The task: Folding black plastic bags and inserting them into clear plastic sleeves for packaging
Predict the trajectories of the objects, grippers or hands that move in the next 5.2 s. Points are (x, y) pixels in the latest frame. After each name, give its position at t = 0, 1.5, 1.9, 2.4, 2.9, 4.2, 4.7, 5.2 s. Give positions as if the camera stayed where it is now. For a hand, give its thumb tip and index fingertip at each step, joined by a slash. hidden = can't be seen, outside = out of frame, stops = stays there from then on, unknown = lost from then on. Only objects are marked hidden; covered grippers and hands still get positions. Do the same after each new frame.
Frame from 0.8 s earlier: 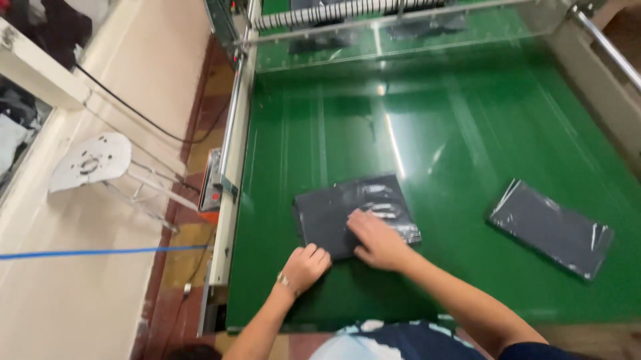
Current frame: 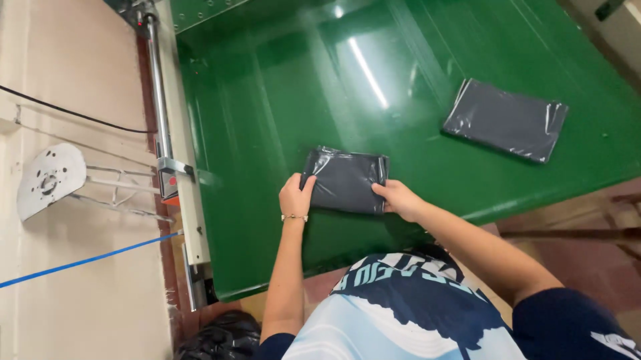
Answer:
folded black plastic bag: (347, 182) (493, 127) (591, 143) outside outside outside outside outside
left hand: (314, 178)/(304, 185) (470, 104)/(447, 99) (564, 131)/(574, 107) outside outside outside outside outside
right hand: (369, 186)/(367, 189) (531, 121)/(565, 101) (602, 152)/(626, 85) outside outside outside outside outside

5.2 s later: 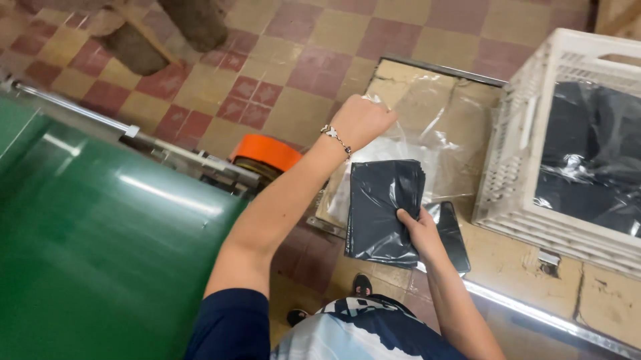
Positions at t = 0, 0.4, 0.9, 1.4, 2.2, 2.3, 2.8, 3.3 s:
folded black plastic bag: (385, 210) (406, 172) (406, 154) (377, 163) (200, 281) (203, 282) (174, 331) (150, 357)
clear plastic sleeve: (386, 140) (426, 105) (367, 116) (165, 238) (97, 306) (91, 310) (96, 303) (90, 307)
left hand: (382, 116)/(384, 119) (418, 114)/(413, 124) (361, 98)/(360, 100) (104, 248)/(109, 250) (132, 294)/(134, 288) (131, 291)/(124, 281) (124, 320)/(127, 326) (122, 323)/(120, 309)
right hand: (395, 211)/(397, 208) (419, 167)/(423, 163) (415, 148)/(421, 147) (387, 166)/(393, 161) (204, 271)/(207, 265) (203, 272)/(208, 265) (174, 319)/(185, 309) (156, 345)/(153, 333)

